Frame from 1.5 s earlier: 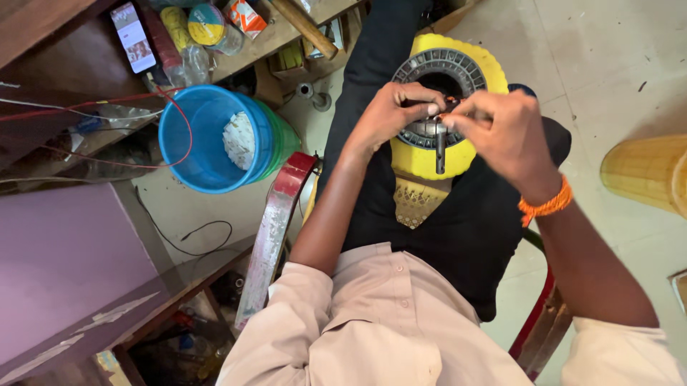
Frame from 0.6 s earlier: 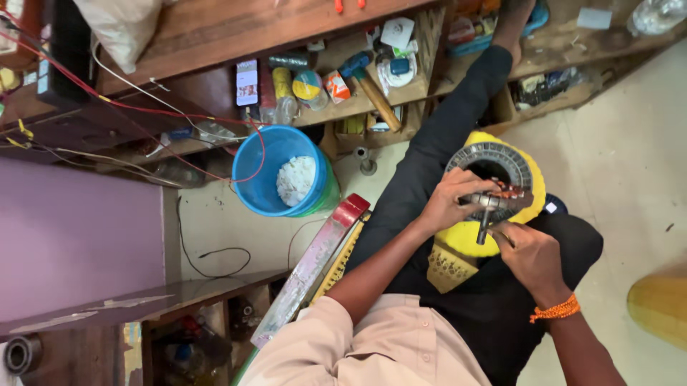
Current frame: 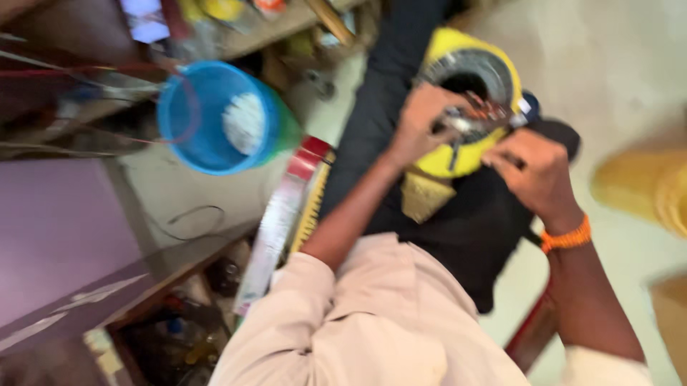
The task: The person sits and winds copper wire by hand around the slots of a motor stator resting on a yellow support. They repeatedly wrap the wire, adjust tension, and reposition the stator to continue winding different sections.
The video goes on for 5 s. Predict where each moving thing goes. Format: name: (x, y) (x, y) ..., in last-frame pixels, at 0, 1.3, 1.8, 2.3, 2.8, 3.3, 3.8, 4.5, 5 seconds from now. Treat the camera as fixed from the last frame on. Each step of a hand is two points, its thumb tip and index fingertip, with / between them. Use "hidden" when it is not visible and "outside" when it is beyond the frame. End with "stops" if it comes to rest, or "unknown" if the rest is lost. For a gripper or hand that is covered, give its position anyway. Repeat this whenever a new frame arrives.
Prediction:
left hand: (457, 130)/(463, 107) (466, 128)/(458, 104) (479, 96)/(480, 81) (460, 103)/(467, 99) (451, 107)/(458, 103) (462, 100)/(469, 87) (454, 120)/(457, 92) (441, 125)/(452, 101) (457, 131)/(459, 108)
right hand: (489, 158)/(496, 153) (500, 87)/(512, 90) (477, 70)/(488, 66) (484, 128)/(485, 121) (463, 140)/(463, 133) (453, 149)/(451, 144) (453, 143)/(454, 135) (489, 155)/(490, 151) (502, 121)/(506, 117)

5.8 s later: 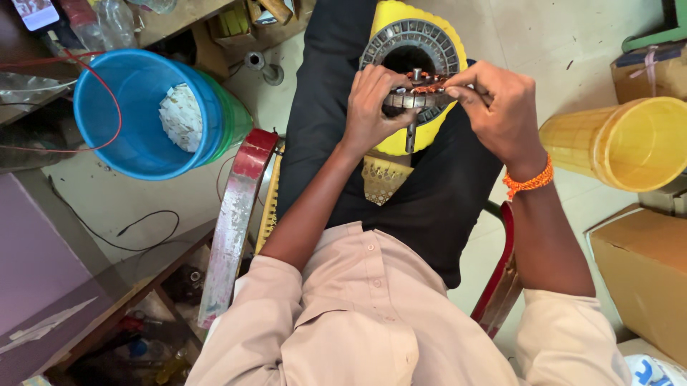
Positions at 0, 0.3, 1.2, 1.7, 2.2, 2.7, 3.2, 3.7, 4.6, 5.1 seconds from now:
left hand: (413, 106)/(405, 83) (410, 107)/(404, 83) (409, 81)/(417, 74) (412, 76)/(420, 70) (404, 109)/(408, 84) (413, 108)/(411, 76) (424, 77)/(434, 67) (415, 84)/(422, 76) (422, 109)/(414, 86) (431, 71)/(425, 54)
right hand: (454, 85)/(457, 84) (434, 66)/(436, 62) (419, 85)/(426, 82) (410, 123)/(410, 125) (449, 139)/(452, 137) (440, 63)/(446, 63) (430, 58)/(443, 55) (416, 114)/(424, 111) (452, 91)/(458, 90) (426, 51)/(433, 45)

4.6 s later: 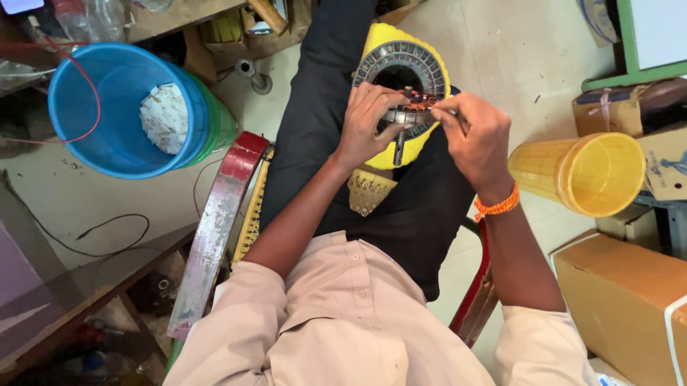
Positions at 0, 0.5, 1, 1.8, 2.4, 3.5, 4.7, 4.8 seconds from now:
left hand: (409, 125)/(403, 103) (419, 91)/(414, 75) (405, 100)/(412, 97) (413, 103)/(421, 100) (411, 103)/(421, 98) (408, 100)/(417, 94) (412, 127)/(410, 102) (414, 125)/(411, 102)
right hand: (438, 111)/(444, 110) (416, 71)/(422, 67) (418, 127)/(423, 119) (439, 118)/(437, 112) (437, 136)/(437, 130) (421, 150)/(401, 140) (439, 99)/(441, 92) (445, 101)/(447, 96)

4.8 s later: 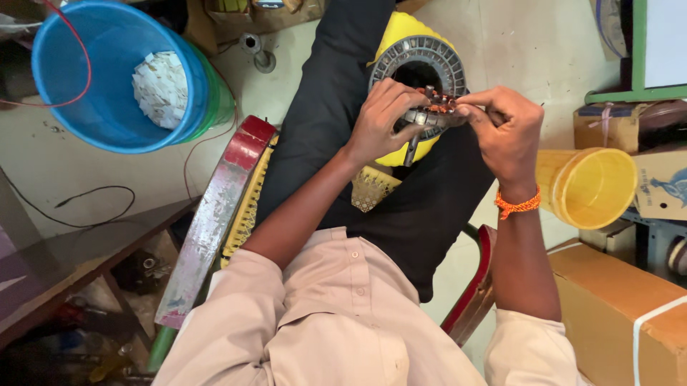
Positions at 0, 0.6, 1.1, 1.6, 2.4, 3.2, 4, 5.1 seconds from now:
left hand: (425, 125)/(425, 101) (429, 112)/(425, 79) (420, 101)/(428, 96) (425, 97)/(433, 88) (418, 123)/(423, 99) (419, 124)/(425, 99) (422, 126)/(420, 101) (432, 97)/(438, 93)
right hand: (461, 104)/(465, 99) (453, 63)/(459, 55) (433, 112)/(439, 107) (421, 139)/(428, 136) (460, 114)/(463, 110) (457, 89)/(459, 90) (460, 101)/(464, 105) (448, 64)/(458, 62)

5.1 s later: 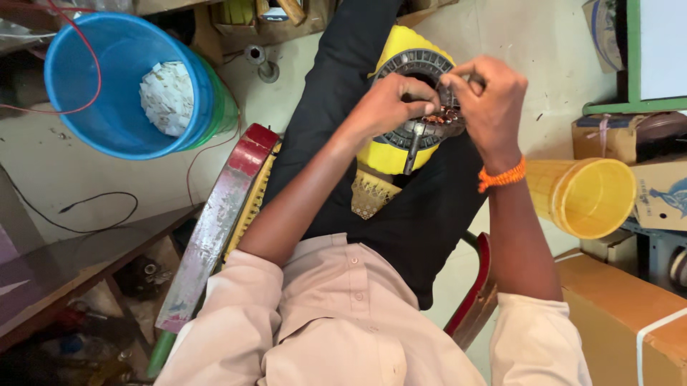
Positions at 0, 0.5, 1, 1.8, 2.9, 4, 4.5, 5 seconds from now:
copper-wound motor stator with shaft: (429, 124) (431, 123) (430, 123) (429, 125) (431, 124) (416, 109) stops
left hand: (432, 108)/(437, 104) (425, 110)/(432, 103) (415, 133)/(420, 111) (443, 106)/(443, 85) (421, 111)/(427, 106) outside unknown
right hand: (447, 77)/(457, 75) (413, 150)/(423, 148) (463, 159)/(467, 155) (445, 86)/(455, 82) (427, 149)/(432, 145) (400, 148)/(398, 142) (404, 153)/(398, 146) (408, 151)/(399, 140)

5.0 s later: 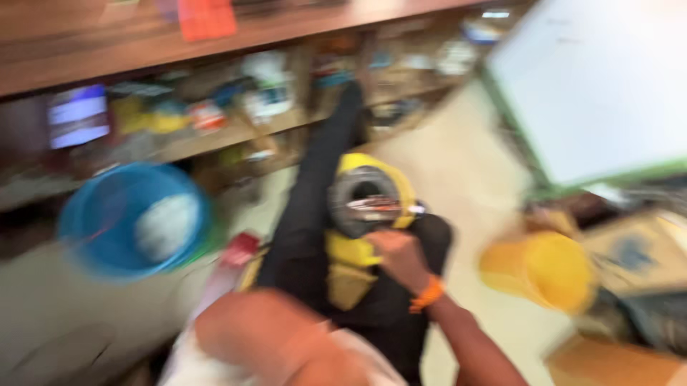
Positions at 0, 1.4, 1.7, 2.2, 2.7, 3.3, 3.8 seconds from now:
copper-wound motor stator with shaft: (375, 210) (371, 217) (366, 213) (367, 218) (376, 221) stops
left hand: outside outside/(369, 376) (346, 253)/(356, 202) (349, 224)/(369, 210) (373, 235)/(382, 204) (374, 232)/(373, 212) (385, 209)/(383, 195)
right hand: (378, 247)/(369, 238) (370, 251)/(368, 246) (366, 247)/(364, 246) (374, 264)/(372, 261) (383, 266)/(381, 262) (403, 210)/(410, 212) (384, 190)/(394, 189)

